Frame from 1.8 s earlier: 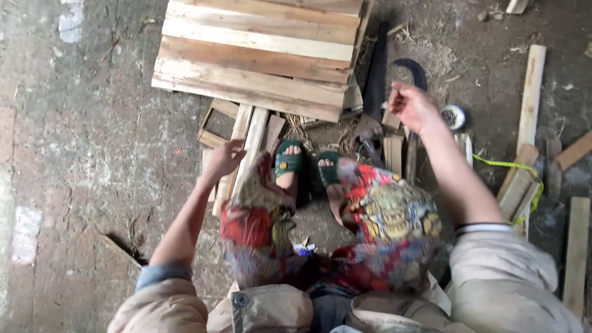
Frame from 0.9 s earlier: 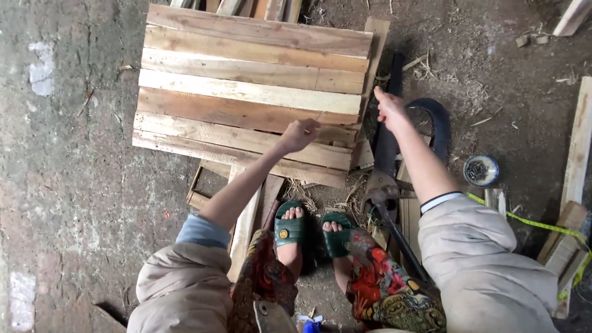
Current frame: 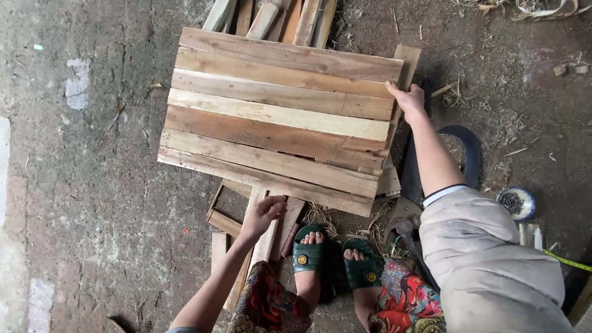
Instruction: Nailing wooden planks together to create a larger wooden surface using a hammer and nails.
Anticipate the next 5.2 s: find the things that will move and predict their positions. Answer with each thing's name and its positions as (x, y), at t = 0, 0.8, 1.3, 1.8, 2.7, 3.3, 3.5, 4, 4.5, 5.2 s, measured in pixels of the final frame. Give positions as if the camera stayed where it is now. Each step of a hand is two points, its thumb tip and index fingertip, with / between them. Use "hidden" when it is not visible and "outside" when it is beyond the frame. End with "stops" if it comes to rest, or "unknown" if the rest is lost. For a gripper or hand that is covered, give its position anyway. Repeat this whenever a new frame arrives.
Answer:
narrow wooden batten: (401, 87) (405, 96) (407, 94) (404, 99) hidden hidden hidden hidden hidden hidden
left hand: (280, 205)/(284, 198) (282, 208)/(284, 203) (287, 186)/(294, 189) (287, 186)/(289, 188) (288, 186)/(291, 188) (292, 179)/(297, 183) (295, 175)/(300, 183) (313, 170)/(313, 176) (345, 192)/(347, 192) (347, 190)/(348, 191)
right hand: (384, 83)/(405, 88) (401, 66)/(414, 81) (410, 78)/(409, 94) (408, 73)/(403, 91) (398, 80)/(397, 91) (389, 82)/(392, 97) (410, 94)/(407, 106) (380, 188)/(377, 194) (369, 190)/(366, 198) (365, 191)/(366, 199)

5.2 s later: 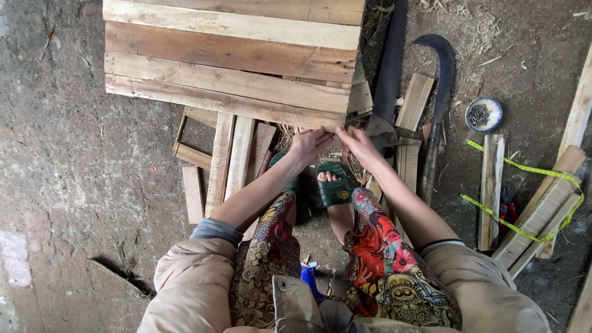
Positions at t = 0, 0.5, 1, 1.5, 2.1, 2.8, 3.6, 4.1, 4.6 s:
wooden slat panel: (233, 46) (232, 47) (233, 43) (235, 42) (234, 43) (246, 52) (238, 44) (238, 36) (236, 36)
left hand: (319, 128)/(320, 129) (320, 130)/(321, 131) (319, 133)/(322, 132) (319, 136)/(323, 135) (319, 134)/(320, 132) (210, 117)/(209, 110) (180, 99)/(178, 99) (183, 103)/(186, 102) (185, 105)/(190, 104)
right hand: (338, 127)/(339, 137) (338, 131)/(343, 137) (347, 124)/(342, 125) (348, 130)/(344, 135) (339, 127)/(342, 137) (338, 133)/(342, 140) (350, 119)/(356, 128) (364, 99)/(371, 108) (362, 91)/(368, 100)

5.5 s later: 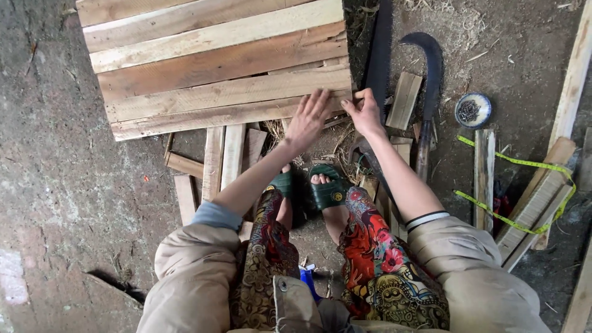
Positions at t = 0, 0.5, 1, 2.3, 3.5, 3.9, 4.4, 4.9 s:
left hand: (322, 126)/(332, 103) (329, 107)/(333, 88) (337, 111)/(337, 88) (333, 115)/(335, 90) (331, 119)/(340, 88) (329, 118)/(338, 86) (328, 117)/(337, 86) (325, 124)/(333, 106)
right hand: (342, 102)/(354, 97) (350, 101)/(349, 104) (354, 101)/(354, 112) (354, 104)/(354, 109) (338, 111)/(351, 94) (345, 118)/(355, 101) (340, 113)/(346, 103) (341, 112)/(344, 103)

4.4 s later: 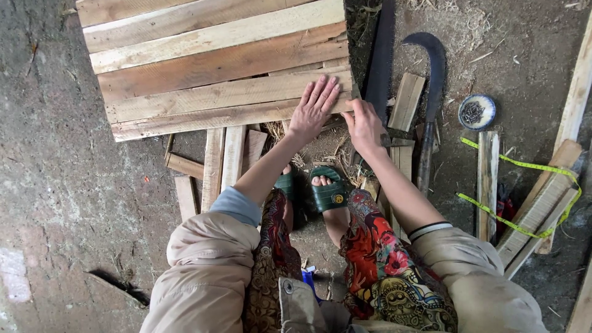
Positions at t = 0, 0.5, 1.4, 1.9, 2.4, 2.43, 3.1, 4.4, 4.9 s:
left hand: (328, 116)/(338, 85) (325, 124)/(334, 106) (331, 111)/(331, 106) (332, 105)/(333, 105) (332, 110)/(332, 106) (333, 110)/(332, 106) (337, 109)/(334, 102) (343, 109)/(339, 106) (342, 109)/(337, 107)
right hand: (341, 113)/(347, 103) (342, 112)/(345, 103) (356, 95)/(355, 89) (346, 100)/(344, 94) (352, 100)/(348, 98) (352, 100)/(348, 98) (345, 104)/(343, 102) (363, 115)/(363, 102) (366, 171)/(379, 164)

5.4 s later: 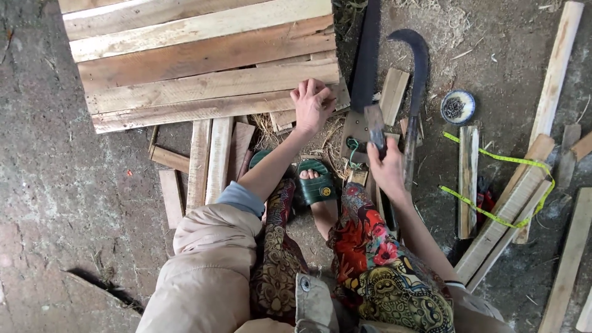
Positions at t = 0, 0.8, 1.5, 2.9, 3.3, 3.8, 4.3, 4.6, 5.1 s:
claw hammer: (376, 133) (349, 113) (352, 112) (344, 114) (344, 113) (352, 110) (348, 109) (347, 110) (350, 114)
right hand: (368, 145)/(374, 148) (343, 124)/(349, 127) (342, 125)/(347, 128) (335, 128)/(343, 126) (337, 124)/(343, 125) (343, 123)/(351, 124) (343, 123)/(349, 124) stops

